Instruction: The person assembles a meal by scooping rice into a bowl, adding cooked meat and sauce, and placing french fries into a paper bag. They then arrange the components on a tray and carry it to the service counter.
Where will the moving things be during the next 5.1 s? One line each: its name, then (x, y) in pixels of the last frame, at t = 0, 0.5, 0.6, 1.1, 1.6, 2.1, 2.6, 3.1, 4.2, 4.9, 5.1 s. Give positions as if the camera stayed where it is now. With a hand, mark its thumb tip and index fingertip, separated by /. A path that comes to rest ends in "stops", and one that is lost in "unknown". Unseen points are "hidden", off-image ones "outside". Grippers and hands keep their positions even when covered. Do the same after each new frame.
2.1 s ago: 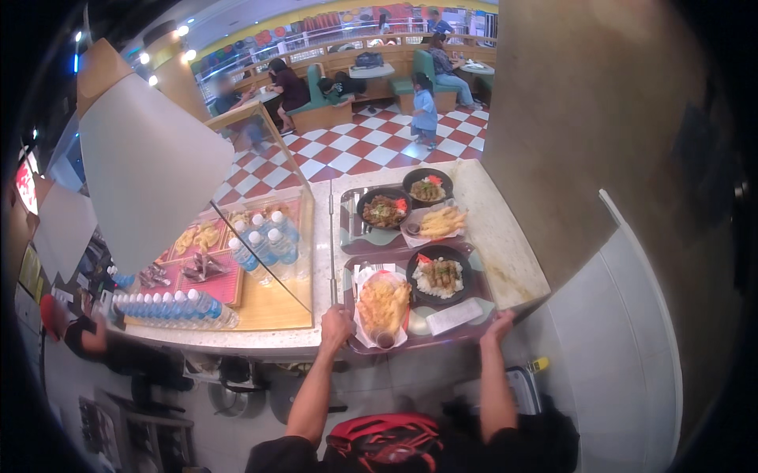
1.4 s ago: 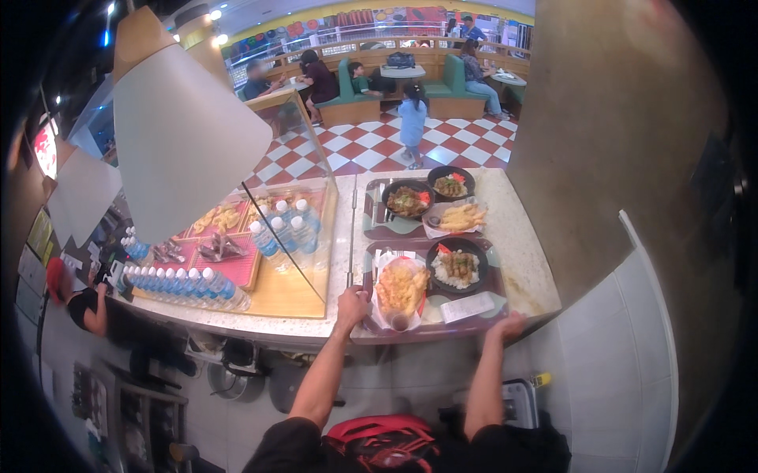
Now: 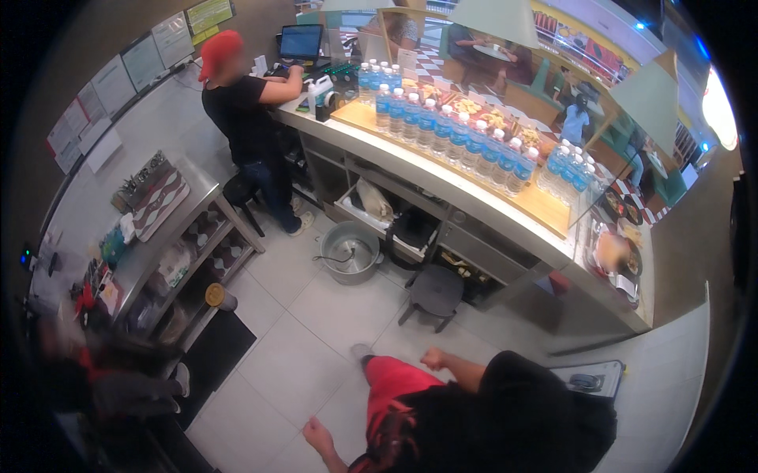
red paper-lined basket of fries: hidden (110, 297) (110, 297) (110, 297) (110, 297) (110, 297) (111, 303) (115, 343) (156, 345) (159, 335) (158, 372)
left hand: (306, 417)/(314, 428) (279, 416)/(286, 421) (273, 412)/(278, 416) (264, 418)/(266, 422) (204, 444)/(210, 444) (213, 439)/(229, 441) (202, 441)/(207, 440) (188, 444)/(194, 447) (195, 378)/(192, 364) (202, 374)/(196, 361) (204, 396)/(198, 388)
right hand: (415, 363)/(423, 368) (362, 331)/(367, 330) (291, 306)/(299, 307) (246, 321)/(250, 319) (230, 342)/(235, 343) (152, 290)/(161, 286) (142, 295)/(144, 292) (161, 340)/(162, 336) (194, 351)/(197, 346) (197, 330)/(207, 331) (205, 334)/(217, 338)

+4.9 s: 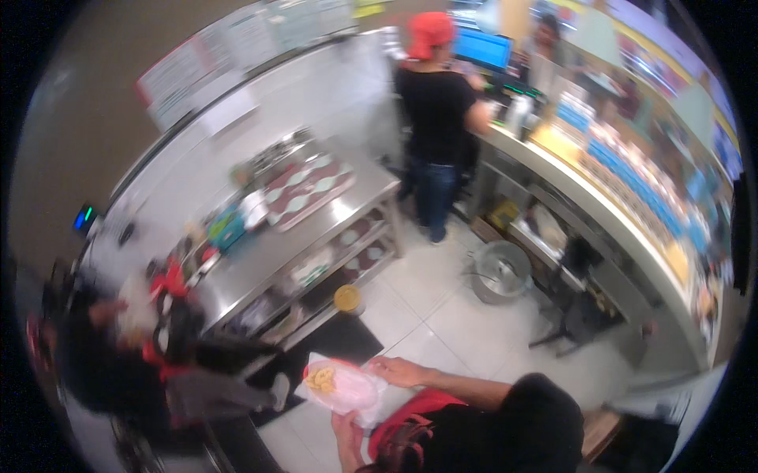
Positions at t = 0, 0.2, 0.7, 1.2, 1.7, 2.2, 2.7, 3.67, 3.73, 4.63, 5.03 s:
red paper-lined basket of fries: (341, 388) (315, 416) outside outside outside outside outside hidden hidden hidden hidden
left hand: (359, 412)/(345, 395) (346, 431)/(332, 419) outside outside outside outside outside outside outside outside outside
right hand: (372, 368)/(372, 364) (373, 369)/(377, 369) (351, 415)/(370, 412) (298, 441)/(311, 435) (193, 455)/(197, 454) (165, 453)/(170, 455) (136, 456)/(139, 455) outside outside unknown

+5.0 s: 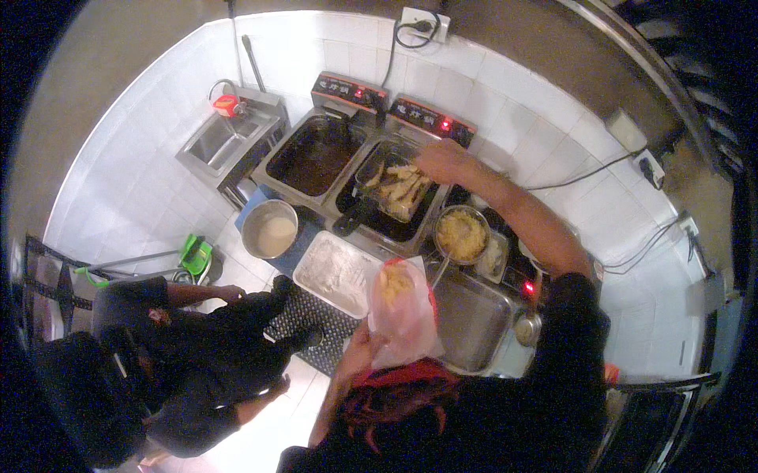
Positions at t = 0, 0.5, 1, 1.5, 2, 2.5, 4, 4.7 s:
red paper-lined basket of fries: (403, 310) (413, 302) (423, 285) (418, 287) (411, 289) (422, 278) (439, 283) (429, 291)
metal tongs: (409, 175) (445, 157) (467, 240) (435, 169) (422, 166) (450, 266) (475, 280) (425, 164)
left hand: (386, 336)/(381, 311) (398, 325)/(395, 306) (409, 308)/(405, 286) (401, 311)/(397, 287) (398, 313)/(394, 292) (410, 303)/(405, 281) (431, 311)/(424, 288) (424, 323)/(411, 294)
right hand: (432, 169)/(433, 166) (475, 164)/(469, 153) (488, 236)/(481, 228) (455, 173)/(453, 166) (444, 159)/(444, 155) (479, 267)/(471, 257) (500, 289)/(494, 274) (432, 161)/(437, 156)

